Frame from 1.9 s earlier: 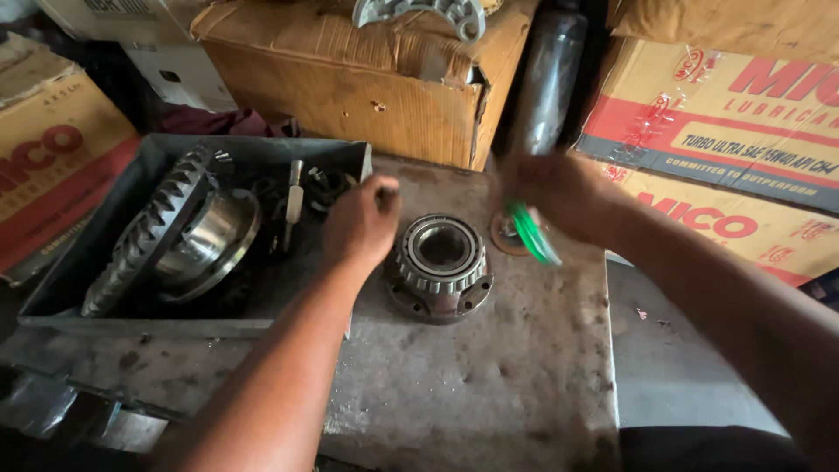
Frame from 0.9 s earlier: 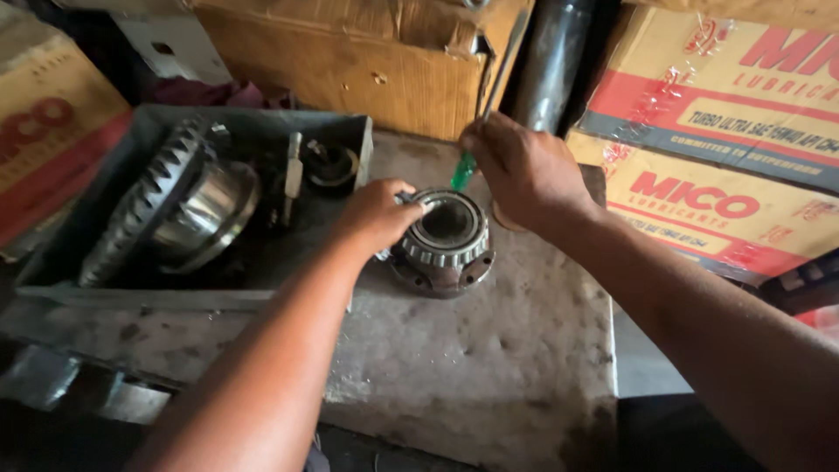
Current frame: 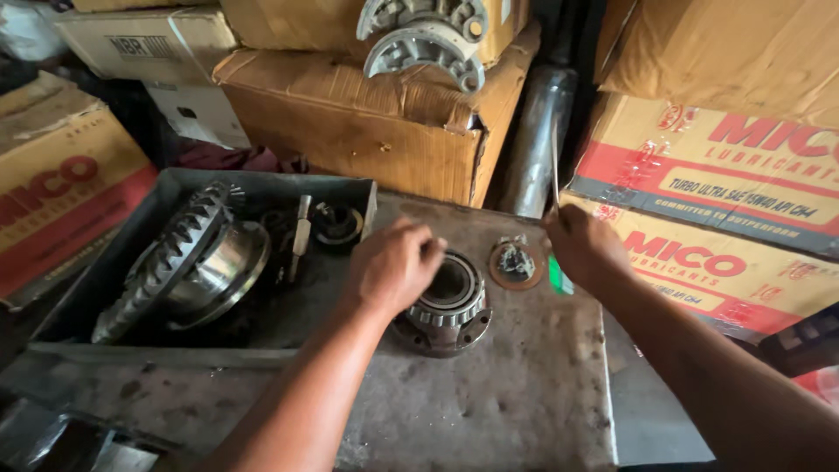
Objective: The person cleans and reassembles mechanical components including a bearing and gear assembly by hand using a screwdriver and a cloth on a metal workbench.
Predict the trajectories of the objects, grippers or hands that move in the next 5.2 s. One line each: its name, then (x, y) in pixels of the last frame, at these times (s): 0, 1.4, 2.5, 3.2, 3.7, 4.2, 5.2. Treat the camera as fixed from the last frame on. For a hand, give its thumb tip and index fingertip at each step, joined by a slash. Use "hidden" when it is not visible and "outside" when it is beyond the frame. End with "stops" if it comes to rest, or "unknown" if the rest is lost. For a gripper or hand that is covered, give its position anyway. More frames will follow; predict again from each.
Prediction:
green-handled screwdriver: (556, 216) (486, 236) (494, 261) (431, 215) (420, 212) (371, 259) (415, 352)
round steel housing with roller bearing: (444, 308) (448, 268) (443, 295) (434, 308) stops
small dark cloth: hidden hidden hidden (440, 207) (475, 221) (426, 272) (442, 270)
left hand: (445, 248)/(426, 254) (441, 237)/(433, 258) (363, 300)/(365, 295) (423, 159)/(447, 195) (404, 145)/(444, 160) (418, 240)/(399, 244) (470, 324)/(441, 362)
right hand: (547, 213)/(552, 225) (453, 237)/(460, 252) (477, 273)/(496, 271) (477, 199)/(463, 210) (482, 227)/(473, 211) (422, 289)/(420, 270) (447, 280)/(446, 259)

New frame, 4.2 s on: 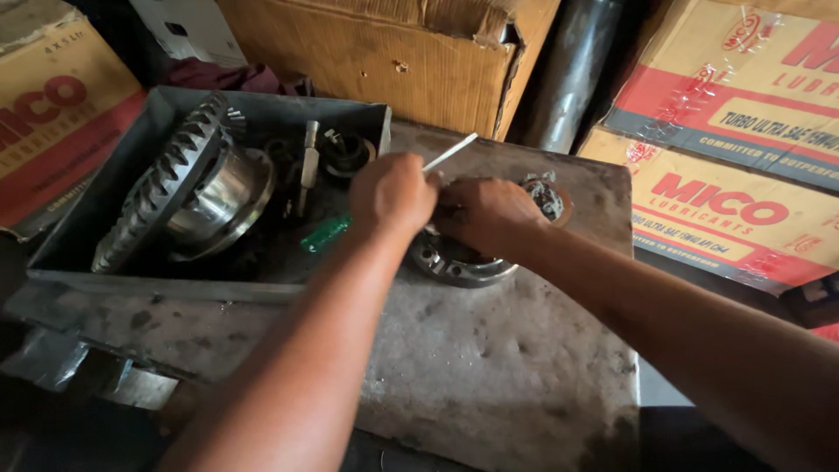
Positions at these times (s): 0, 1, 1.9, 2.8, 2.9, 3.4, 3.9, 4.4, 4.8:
green-handled screwdriver: (387, 194) (435, 292) (446, 296) stops
round steel housing with roller bearing: (461, 258) (461, 258) (461, 251) (457, 255) (454, 248) (463, 235) stops
small dark cloth: (446, 210) (463, 208) (453, 239) (450, 239) (445, 241) (450, 238) (482, 129) (454, 139) (443, 144)
flat copper ring washer: (553, 206) (553, 206) (553, 206) (553, 206) (553, 206) (553, 206) (553, 206) (535, 193) (540, 183)
left hand: (438, 174)/(417, 179) (494, 265)/(460, 303) (430, 225)/(430, 211) (433, 217)/(438, 213) (433, 216)/(439, 216) (435, 206)/(432, 210) (484, 145)/(473, 121) (456, 153)/(440, 128) (447, 161)/(429, 142)
right hand: (441, 228)/(439, 208) (468, 219)/(467, 197) (461, 236)/(464, 219) (465, 230)/(470, 223) (461, 237)/(468, 228) (454, 249)/(457, 245) (524, 121)/(517, 148) (532, 218)/(534, 209) (543, 184)/(550, 181)

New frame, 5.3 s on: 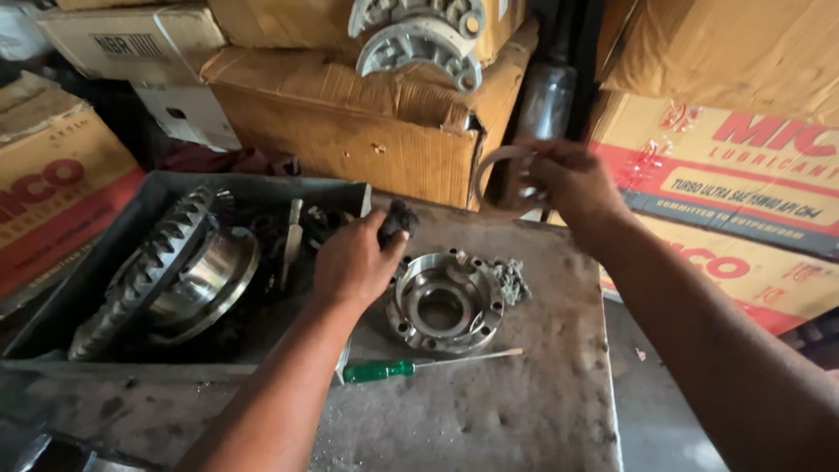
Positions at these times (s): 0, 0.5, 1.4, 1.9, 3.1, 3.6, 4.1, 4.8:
small dark cloth: (399, 220) (403, 233) (423, 223) (423, 209) (406, 216) (393, 209) (294, 177) hidden
flat copper ring washer: (511, 180) (499, 239) (440, 263) (443, 239) (435, 245) (444, 230) (463, 256) (431, 289)
left hand: (409, 233)/(389, 228) (408, 247)/(391, 231) (436, 234)/(433, 231) (425, 219)/(433, 220) (404, 222)/(397, 219) (386, 213)/(394, 210) (280, 176)/(281, 169) (398, 251)/(378, 247)
right hand: (536, 168)/(526, 155) (501, 239)/(496, 246) (455, 231)/(452, 234) (467, 196)/(456, 207) (428, 266)/(444, 195) (427, 255)/(446, 188) (453, 276)/(459, 221) (434, 321)/(419, 253)

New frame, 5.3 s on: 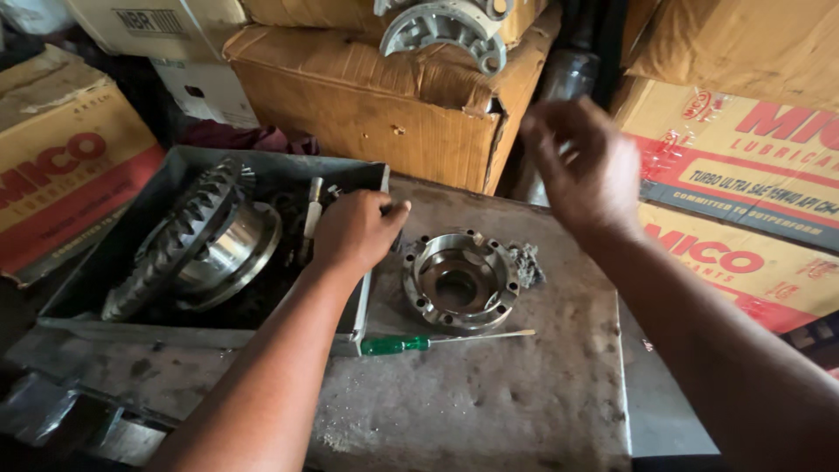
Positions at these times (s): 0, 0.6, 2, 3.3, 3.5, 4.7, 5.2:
green-handled screwdriver: (440, 341) (440, 341) (481, 337) (483, 184) (477, 176) (481, 176) (479, 190)
left hand: (408, 208)/(390, 213) (430, 240)/(427, 236) (407, 227)/(405, 213) (434, 267)/(416, 233) stops
right hand: (530, 126)/(541, 123) (436, 297)/(431, 295) (407, 349)/(399, 336) (480, 175)/(489, 114) (478, 164)/(494, 97) (478, 168)/(502, 101) (479, 160)/(505, 94)

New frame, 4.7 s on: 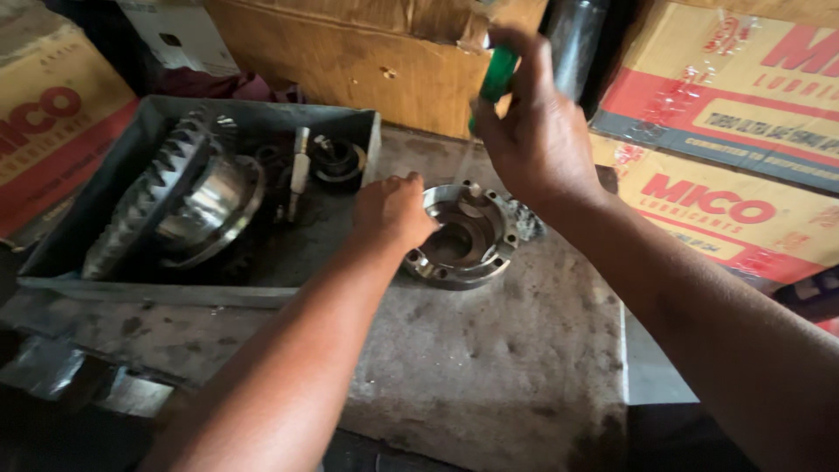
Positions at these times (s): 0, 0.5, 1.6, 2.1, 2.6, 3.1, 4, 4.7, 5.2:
green-handled screwdriver: (480, 121) (478, 136) (470, 126) (471, 134) (471, 131) (470, 130) (482, 137) (517, 155) (500, 169)
left hand: (432, 221)/(414, 192) (435, 225)/(413, 193) (430, 222)/(410, 192) (432, 224)/(411, 192) (433, 225)/(412, 192) (426, 226)/(408, 194) (428, 221)/(410, 191) (413, 212)/(410, 193) (412, 213)/(409, 193)
right hand: (477, 115)/(505, 34) (478, 106)/(508, 27) (469, 106)/(494, 30) (467, 111)/(487, 36) (468, 109)/(490, 31) (471, 110)/(495, 34) (476, 113)/(494, 35) (525, 131)/(541, 61) (502, 145)/(511, 77)

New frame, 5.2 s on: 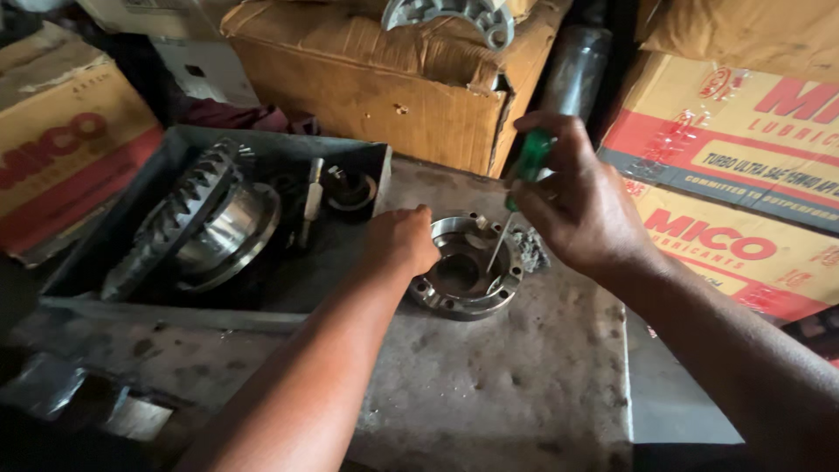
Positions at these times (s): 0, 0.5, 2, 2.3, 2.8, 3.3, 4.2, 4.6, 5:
green-handled screwdriver: (513, 210) (479, 218) (473, 195) (478, 190) (481, 181) (479, 178) (489, 186) (498, 188) (491, 182)
left hand: (423, 246)/(421, 226) (425, 247)/(421, 228) (431, 244)/(419, 224) (431, 252)/(422, 225) stops
right hand: (515, 188)/(524, 126) (492, 206)/(491, 133) (476, 183)/(493, 117) (485, 174)/(507, 110) (481, 163)/(501, 93) (480, 151)/(493, 92) (488, 151)/(504, 98) (499, 154)/(519, 103) (490, 156)/(509, 103)

